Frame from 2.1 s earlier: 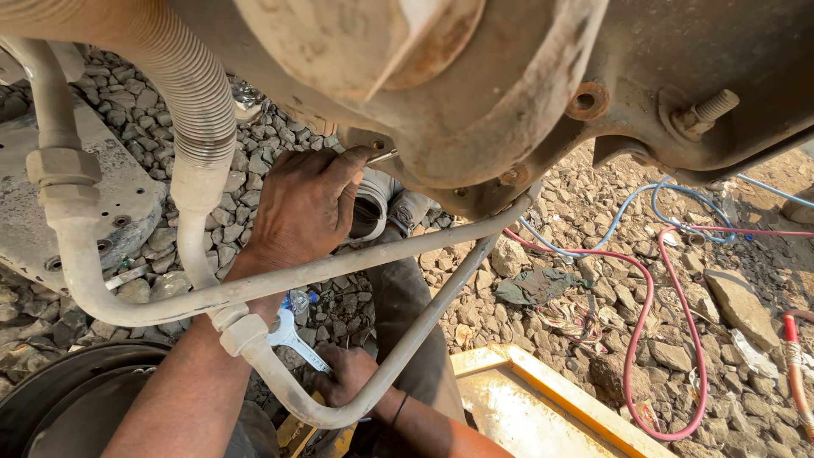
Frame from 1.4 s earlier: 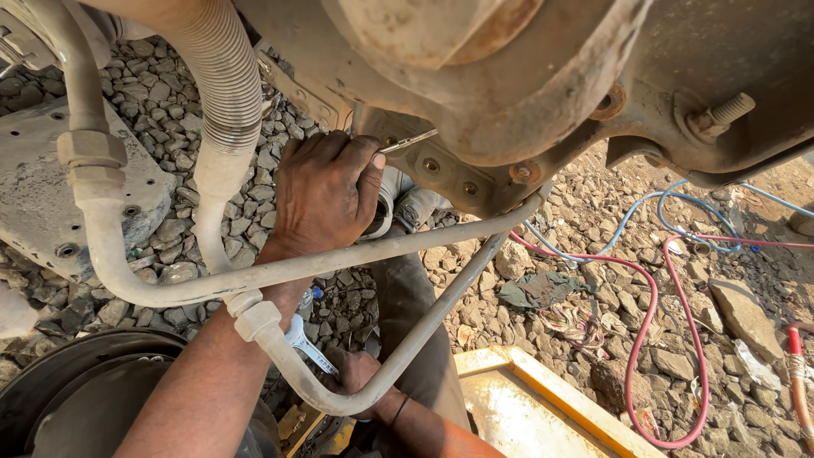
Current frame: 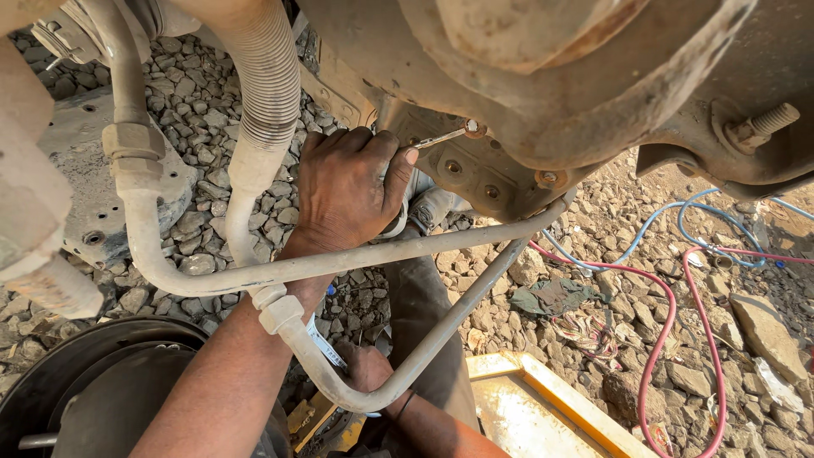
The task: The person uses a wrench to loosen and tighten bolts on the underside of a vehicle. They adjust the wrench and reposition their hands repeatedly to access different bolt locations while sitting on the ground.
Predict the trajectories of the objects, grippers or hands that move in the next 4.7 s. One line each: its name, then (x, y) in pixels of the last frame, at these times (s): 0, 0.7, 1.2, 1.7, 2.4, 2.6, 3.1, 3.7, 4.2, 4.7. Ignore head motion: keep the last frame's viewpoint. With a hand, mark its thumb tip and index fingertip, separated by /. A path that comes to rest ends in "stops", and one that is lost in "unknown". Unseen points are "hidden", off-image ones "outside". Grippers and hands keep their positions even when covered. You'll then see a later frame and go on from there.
flat screwdriver with green handle: (422, 144) (424, 141) (432, 139) (435, 145) (430, 139) (430, 139) (430, 138) (450, 141) (429, 144) (427, 141)
large silver open-end wrench: (332, 355) (330, 351) (290, 232) (267, 258) (259, 262) (263, 257) (288, 242) (324, 165) hidden hidden
left hand: (411, 152)/(389, 154) (415, 147)/(392, 150) (420, 143)/(397, 150) (427, 150)/(408, 158) (420, 143)/(395, 153) (421, 141)/(395, 152) (421, 144)/(398, 150) (439, 145)/(416, 154) (420, 151)/(399, 155) (418, 146)/(392, 152)
right hand: (324, 378)/(336, 363) (323, 368)/(332, 358) (304, 290)/(307, 267) (296, 325)/(287, 295) (289, 331)/(289, 303) (290, 324)/(289, 288) (301, 304)/(303, 276) (304, 281)/(305, 252) (287, 338)/(282, 302) (284, 335)/(282, 294)

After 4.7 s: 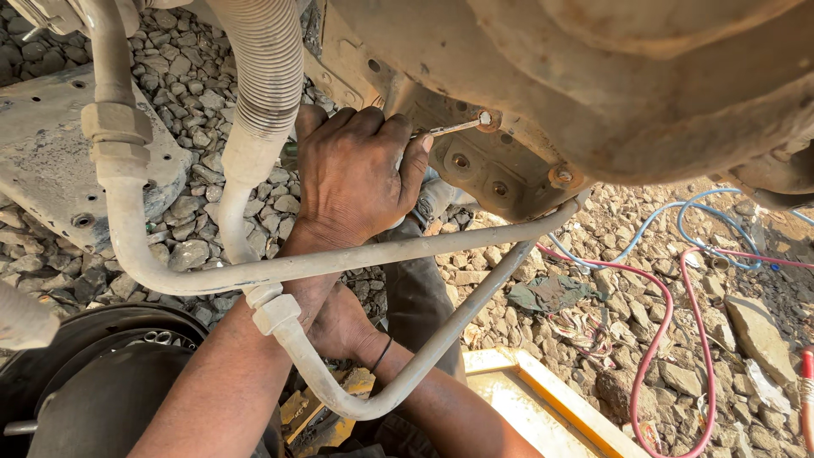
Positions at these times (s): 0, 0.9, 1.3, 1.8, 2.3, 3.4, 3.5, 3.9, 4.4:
flat screwdriver with green handle: (435, 132) (436, 132) (499, 166) (440, 145) (433, 135) (436, 135) (437, 136) (440, 135) (469, 166)
large silver open-end wrench: hidden (286, 239) (323, 216) hidden hidden (270, 250) (281, 244) (288, 240) hidden
left hand: (425, 138)/(397, 143) (428, 139)/(409, 141) (489, 164)/(461, 160) (433, 150)/(410, 150) (423, 141)/(400, 147) (429, 142)/(403, 145) (430, 142)/(403, 146) (431, 144)/(407, 148) (465, 166)/(442, 164)
right hand: (279, 328)/(278, 286) (291, 306)/(288, 277) (300, 289)/(304, 267) (307, 345)/(299, 330) (289, 339)/(292, 311) (294, 310)/(297, 280) (293, 302)/(296, 270) (290, 299)/(285, 265) (297, 333)/(296, 308)

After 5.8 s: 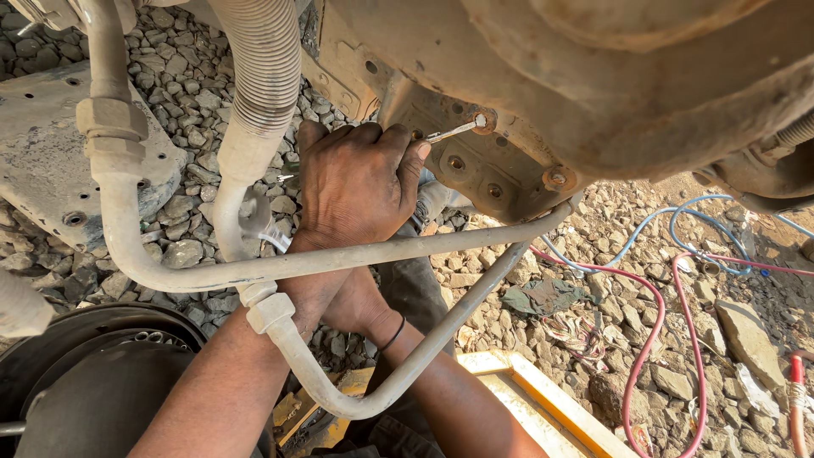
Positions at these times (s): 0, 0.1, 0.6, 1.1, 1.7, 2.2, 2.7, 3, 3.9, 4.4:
flat screwdriver with green handle: (432, 139) (433, 138) (454, 146) (434, 145) (433, 141) (435, 140) (444, 140) (449, 152) (431, 143) (432, 144)
large silver open-end wrench: (280, 242) (293, 214) (303, 195) (229, 294) (230, 297) (299, 208) (300, 206) (239, 312) (233, 307) (230, 299)
left hand: (424, 144)/(400, 150) (424, 145)/(399, 151) (441, 147)/(419, 146) (425, 150)/(398, 163) (424, 148)/(396, 159) (426, 148)/(405, 151) (444, 155)/(424, 155) (437, 157)/(418, 158) (418, 154)/(396, 156) (421, 153)/(397, 161)
right hand: (296, 300)/(296, 270) (296, 281)/(296, 254) (303, 288)/(305, 259) (283, 342)/(280, 310) (284, 346)/(281, 309) (296, 300)/(306, 270) (298, 292)/(299, 268) (288, 348)/(284, 325) (291, 356)/(292, 332) (284, 340)/(281, 308)

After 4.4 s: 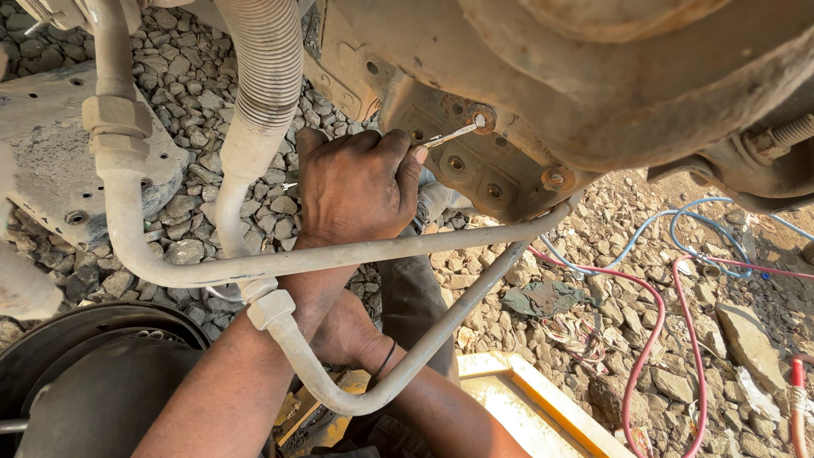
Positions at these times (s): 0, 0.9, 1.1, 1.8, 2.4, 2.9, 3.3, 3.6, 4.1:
flat screwdriver with green handle: (431, 142) (434, 140) (435, 143) (433, 139) (434, 149) (431, 143) (432, 140) (435, 140) (449, 151)
large silver open-end wrench: (232, 295) (231, 292) (231, 291) (234, 292) (235, 290) (234, 293) (286, 223) (243, 284) (242, 310)
left hand: (420, 152)/(397, 159) (422, 148)/(402, 155) (423, 149)/(402, 160) (419, 149)/(399, 157) (423, 156)/(405, 161) (422, 150)/(403, 155) (424, 149)/(407, 154) (419, 154)/(403, 162) (437, 158)/(419, 159)
right hand: (284, 337)/(282, 305) (297, 321)/(297, 289) (286, 333)/(283, 298) (289, 329)/(291, 296) (291, 327)/(286, 294) (283, 337)/(275, 300) (288, 290)/(293, 255) (302, 320)/(298, 287) (297, 345)/(298, 324)

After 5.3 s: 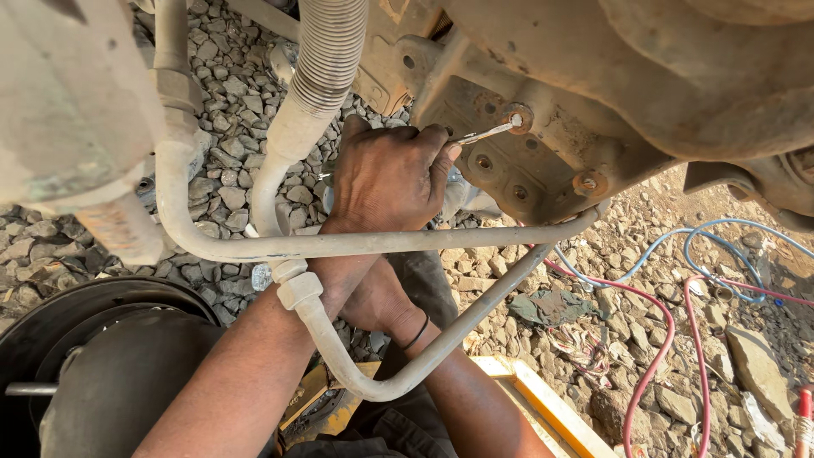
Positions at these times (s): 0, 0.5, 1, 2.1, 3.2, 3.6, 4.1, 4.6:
flat screwdriver with green handle: (464, 140) (489, 156) (465, 146) (474, 165) (427, 164) (382, 237) (408, 283) (448, 238)
large silver open-end wrench: (277, 228) (258, 289) (257, 287) (315, 227) (333, 334) (371, 321) (415, 325) (447, 307)
left hand: (454, 151)/(437, 152) (479, 162)/(456, 168) (454, 154)/(431, 162) (461, 170)/(447, 164) (459, 156)/(452, 167) (389, 246)/(391, 259) (438, 311)/(408, 279) (496, 205)/(444, 183)
right hand: (321, 296)/(326, 271) (317, 323)/(320, 299) (315, 324)/(330, 322) (338, 288)/(339, 273) (326, 353)/(339, 356) (361, 324)/(352, 333) (410, 315)/(395, 323) (448, 281)/(413, 294)

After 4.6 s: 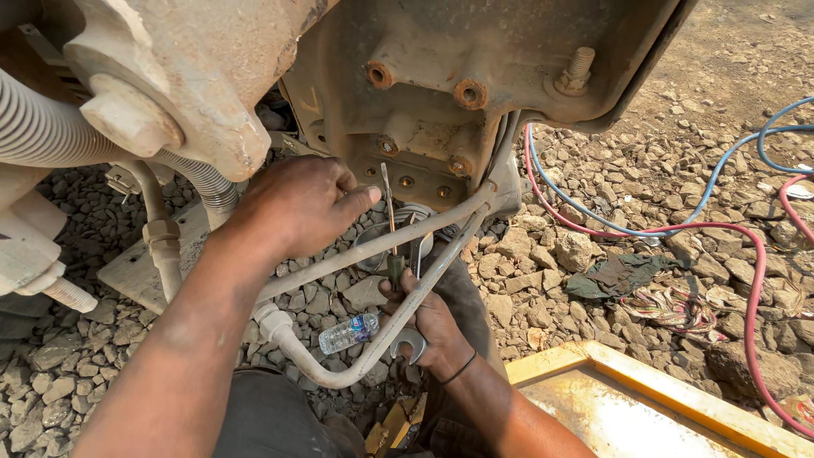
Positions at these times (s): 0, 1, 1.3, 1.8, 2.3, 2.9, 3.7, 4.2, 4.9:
flat screwdriver with green handle: (393, 235) (318, 135) (380, 358) (356, 321) (374, 204) (387, 198) (385, 194) stops
large silver open-end wrench: (416, 290) (483, 352) (503, 361) (539, 391) (516, 200) (386, 154) (377, 150) (374, 147) (328, 160)
left hand: (375, 194)/(347, 196) (321, 140)/(324, 136) (339, 408)/(389, 405) (362, 351)/(372, 355) (375, 225)/(392, 230) (384, 214)/(402, 223) (379, 205)/(396, 221) stops
right hand: (407, 269)/(383, 289) (473, 363)/(465, 362) (491, 372)/(485, 368) (527, 407)/(515, 401) (529, 243)/(524, 213) (410, 174)/(398, 145) (402, 156)/(387, 139) (405, 153)/(383, 135) (367, 167)/(327, 144)

